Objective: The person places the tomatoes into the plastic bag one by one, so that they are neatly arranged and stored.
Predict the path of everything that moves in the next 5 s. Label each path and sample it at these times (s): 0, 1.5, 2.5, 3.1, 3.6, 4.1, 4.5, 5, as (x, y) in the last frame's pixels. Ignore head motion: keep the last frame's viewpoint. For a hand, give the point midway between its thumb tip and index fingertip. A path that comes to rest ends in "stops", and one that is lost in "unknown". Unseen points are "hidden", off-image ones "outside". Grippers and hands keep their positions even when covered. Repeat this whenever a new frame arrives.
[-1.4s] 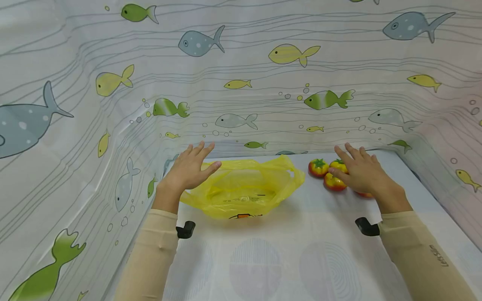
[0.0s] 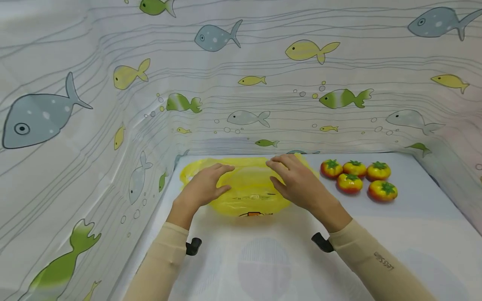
yellow plastic bag: (250, 187) (263, 192) (268, 190) (267, 191) stops
red and yellow tomato: (383, 191) (383, 191) (383, 191) (383, 192) (380, 189) (371, 159) (307, 154) (259, 180)
left hand: (229, 180) (238, 189) (231, 182) (228, 182) unknown
right hand: (265, 172) (278, 188) (377, 190) (381, 192) (382, 187) (370, 158) (306, 157) (255, 180)

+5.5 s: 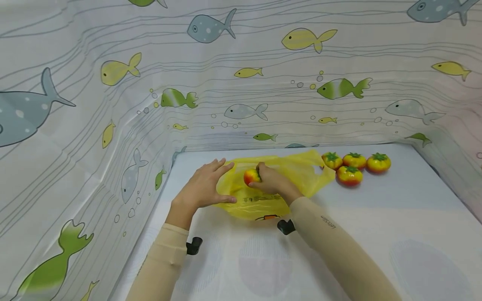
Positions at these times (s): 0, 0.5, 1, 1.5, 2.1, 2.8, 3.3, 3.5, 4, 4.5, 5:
red and yellow tomato: (349, 176) (349, 176) (349, 176) (349, 176) (349, 176) (349, 175) (349, 175) (350, 170) (350, 140) (296, 130) (244, 179)
right hand: (248, 177) (244, 181) (297, 153) (414, 170) (365, 173) (354, 173) (351, 172) (352, 168) (352, 139) (297, 133) (243, 180)

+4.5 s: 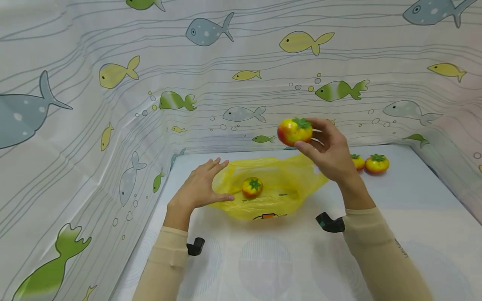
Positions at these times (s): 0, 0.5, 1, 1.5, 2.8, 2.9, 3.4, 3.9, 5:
red and yellow tomato: (294, 132) (244, 181) (244, 195) (247, 204) stops
red and yellow tomato: (377, 164) (377, 164) (377, 164) (377, 164) (377, 164) (377, 164) (378, 165) (378, 162) (284, 148)
right hand: (296, 135) (242, 182) (242, 197) (244, 206) (384, 172) (382, 172) (380, 169) (382, 160) (284, 151)

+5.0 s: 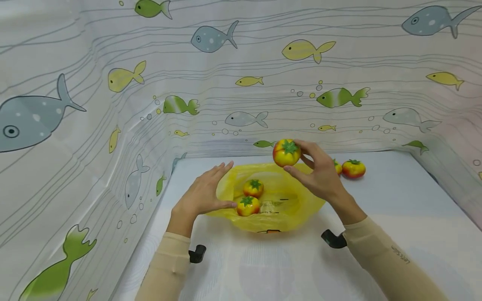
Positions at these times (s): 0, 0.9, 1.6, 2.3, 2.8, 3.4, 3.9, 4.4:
red and yellow tomato: (286, 153) (268, 200) (268, 205) stops
red and yellow tomato: (353, 169) (353, 169) (353, 169) (353, 169) (353, 169) (352, 169) (354, 158) (312, 145)
right hand: (287, 156) (264, 201) (265, 201) (364, 151) (370, 162) (356, 168) (357, 157) (314, 150)

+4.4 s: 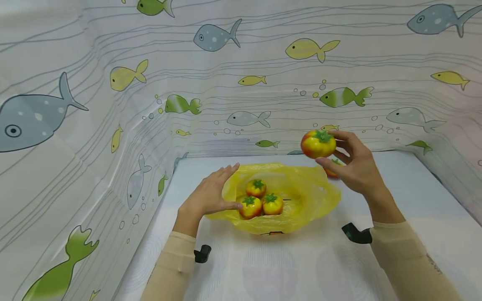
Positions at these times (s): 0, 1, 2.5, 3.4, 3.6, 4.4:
red and yellow tomato: (319, 144) (271, 180) (275, 183) stops
right hand: (319, 149) (270, 181) (304, 162) (357, 164) (349, 168) (334, 168)

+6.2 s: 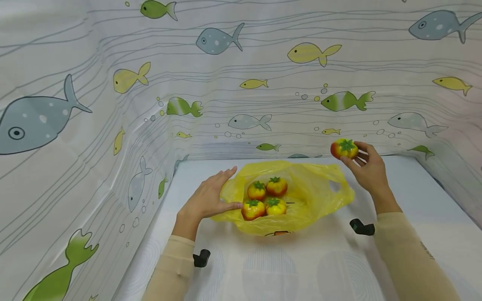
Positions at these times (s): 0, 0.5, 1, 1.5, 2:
red and yellow tomato: (344, 150) (322, 136) (288, 168) (284, 190) (291, 193)
right hand: (347, 149) (325, 139) (290, 171) (285, 191) (290, 195)

